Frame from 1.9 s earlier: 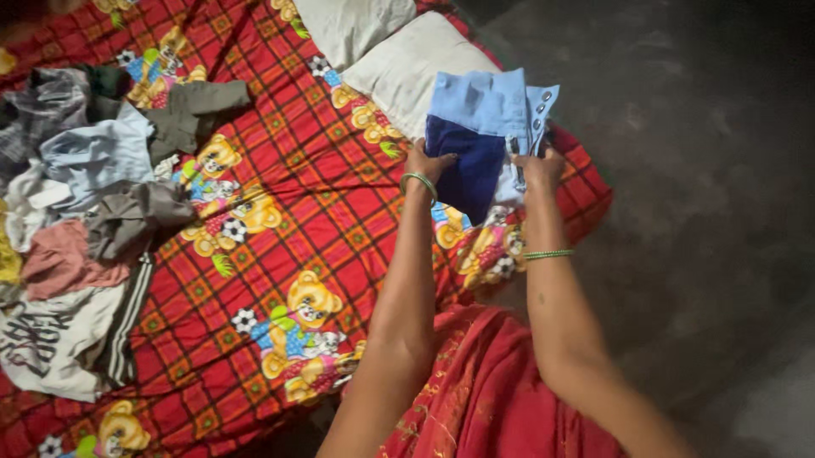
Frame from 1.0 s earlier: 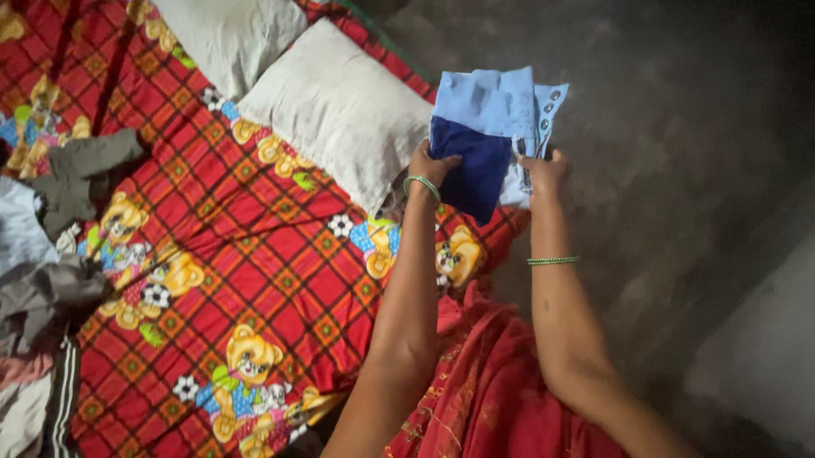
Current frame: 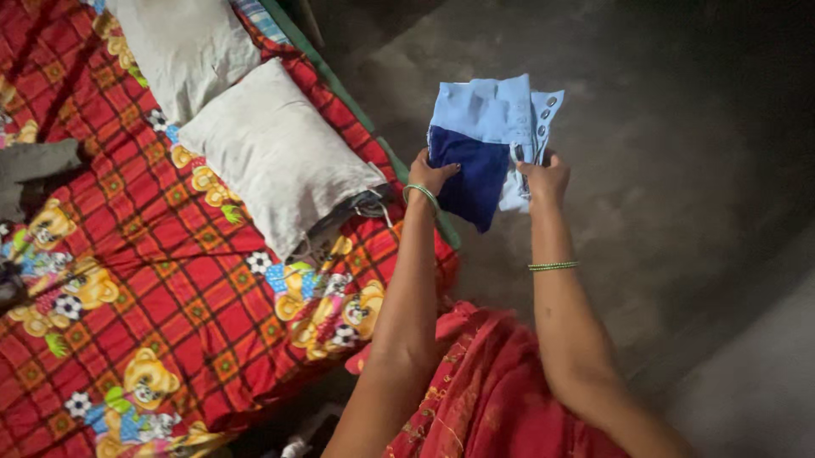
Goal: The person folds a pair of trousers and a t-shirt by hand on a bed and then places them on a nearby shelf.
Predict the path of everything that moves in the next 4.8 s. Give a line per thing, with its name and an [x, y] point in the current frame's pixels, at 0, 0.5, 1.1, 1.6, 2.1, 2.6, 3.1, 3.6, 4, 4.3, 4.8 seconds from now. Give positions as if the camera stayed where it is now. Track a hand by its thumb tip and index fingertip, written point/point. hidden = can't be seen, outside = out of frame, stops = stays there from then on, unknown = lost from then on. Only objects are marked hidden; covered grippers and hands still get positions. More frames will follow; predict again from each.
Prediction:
folded light blue and navy trousers: [490, 146] [529, 123] [520, 48] outside outside outside outside outside outside outside outside
left hand: [456, 168]/[441, 152] [497, 144]/[476, 130] [491, 66]/[471, 57] [464, 3]/[444, 3] outside outside outside outside outside outside outside
right hand: [519, 166]/[530, 152] [559, 140]/[569, 126] [548, 60]/[557, 46] outside outside outside outside outside outside outside outside

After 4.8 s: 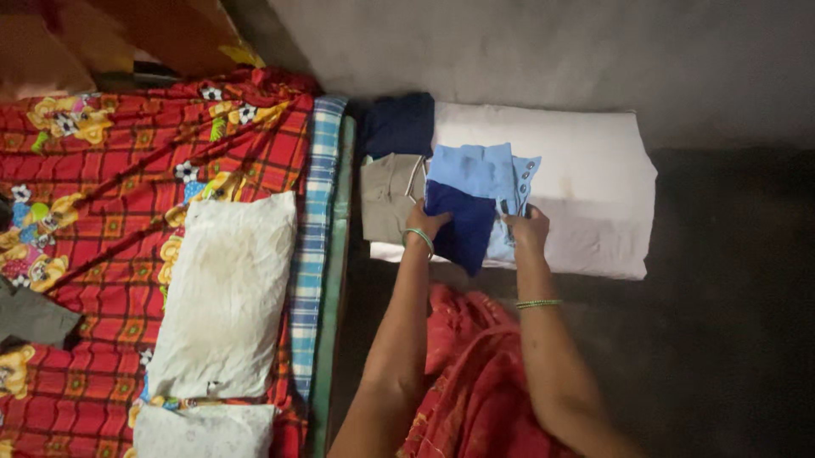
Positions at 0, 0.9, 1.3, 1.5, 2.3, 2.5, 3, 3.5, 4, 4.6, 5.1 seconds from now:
folded light blue and navy trousers: [478, 202] [475, 158] [471, 147] [471, 144] stops
left hand: [450, 216]/[434, 201] [452, 180]/[436, 167] [448, 173]/[429, 159] [445, 169]/[428, 152] [465, 165]/[457, 140] [465, 166]/[458, 142] [465, 168]/[458, 144] [456, 147]/[454, 124] [402, 119]/[391, 90] [278, 188]/[250, 164] [231, 302]/[195, 293]
right hand: [505, 216]/[511, 208] [498, 166]/[502, 158] [491, 158]/[495, 148] [489, 158]/[495, 145] [465, 154]/[468, 134] [464, 155]/[468, 135] [465, 158]/[469, 137] [459, 140]/[459, 119] [402, 116]/[400, 88] [277, 185]/[256, 156] [229, 302]/[201, 285]

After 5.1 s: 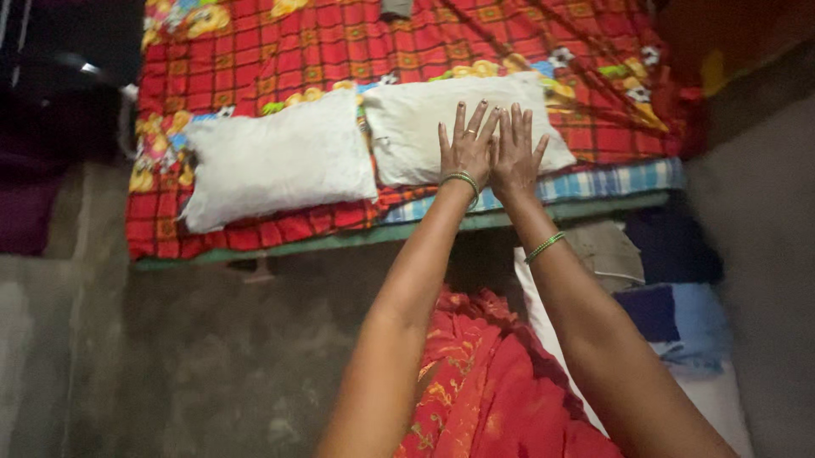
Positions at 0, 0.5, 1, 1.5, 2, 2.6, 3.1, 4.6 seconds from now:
left hand: [492, 142]/[497, 109] [379, 151]/[374, 118] [284, 166]/[273, 131] [204, 191]/[182, 156] [111, 174]/[87, 143] [37, 184]/[8, 157] outside outside
right hand: [492, 140]/[505, 112] [385, 150]/[383, 120] [288, 161]/[281, 131] [207, 182]/[193, 155] [110, 164]/[95, 140] [25, 177]/[11, 153] outside outside

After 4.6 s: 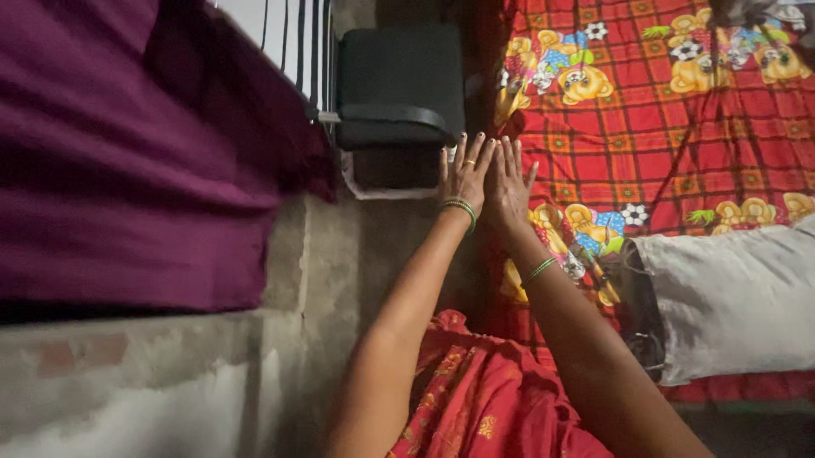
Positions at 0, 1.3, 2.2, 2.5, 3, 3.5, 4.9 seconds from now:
left hand: [478, 173]/[492, 139] [575, 79]/[601, 51] [674, 42]/[703, 23] [681, 48]/[715, 32] [678, 68]/[707, 54] [655, 44]/[684, 26] outside
right hand: [488, 178]/[500, 142] [588, 77]/[606, 57] [682, 32]/[709, 24] [691, 34]/[721, 29] [685, 55]/[716, 49] [647, 39]/[687, 29] outside

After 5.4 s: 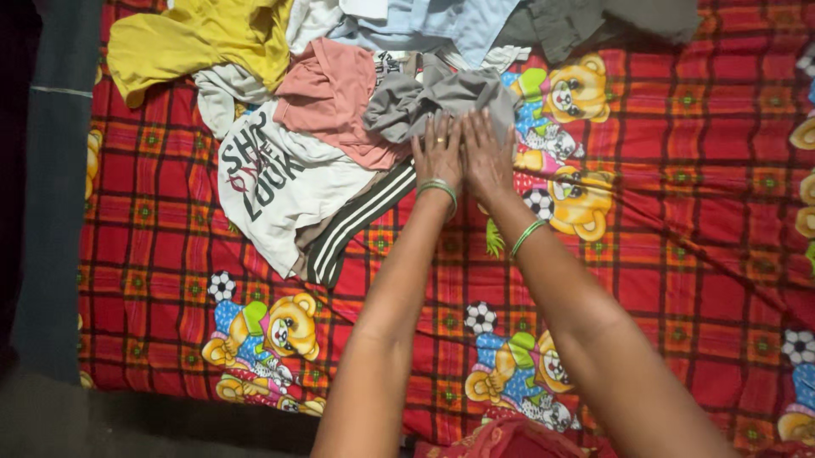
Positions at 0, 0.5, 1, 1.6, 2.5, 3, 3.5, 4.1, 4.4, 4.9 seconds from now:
grey t-shirt: [443, 106] [442, 106] [451, 135] [474, 267] [457, 205] [442, 251] [447, 245] [462, 259] [469, 262] [466, 163]
left hand: [460, 147]/[457, 115] [439, 131]/[440, 91] [435, 186]/[441, 160] [449, 294]/[458, 282] [314, 169]/[308, 156] [360, 248]/[359, 238] [423, 226]/[436, 211] [395, 247]/[395, 241] [382, 259]/[390, 259] [365, 128]/[356, 105]
right hand: [463, 148]/[468, 115] [458, 125]/[449, 97] [460, 175]/[445, 160] [483, 305]/[463, 288] [631, 190]/[622, 163] [494, 299]/[491, 283] [509, 219]/[502, 203] [534, 232]/[530, 216] [562, 232]/[557, 220] [588, 108]/[600, 83]

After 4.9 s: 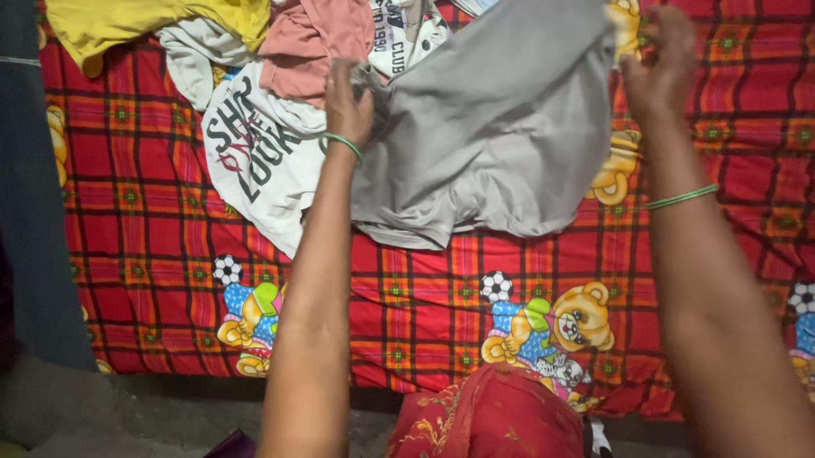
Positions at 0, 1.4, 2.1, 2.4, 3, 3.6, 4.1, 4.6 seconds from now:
grey t-shirt: [484, 134] [500, 222] [502, 212] [492, 191] [496, 168] [490, 178] [486, 180] [491, 169]
left hand: [369, 96]/[357, 70] [436, 302]/[445, 303] [386, 155]/[365, 145] [339, 124]/[341, 133] [466, 156]/[457, 124] [407, 122]/[387, 107] [406, 126]/[389, 108] [486, 225]/[480, 193]
right hand: [623, 65]/[641, 34] [579, 308]/[581, 311] [597, 99]/[611, 83] [657, 72]/[665, 72] [467, 149]/[465, 120] [632, 82]/[636, 75] [649, 119]/[657, 91] [608, 226]/[617, 217]

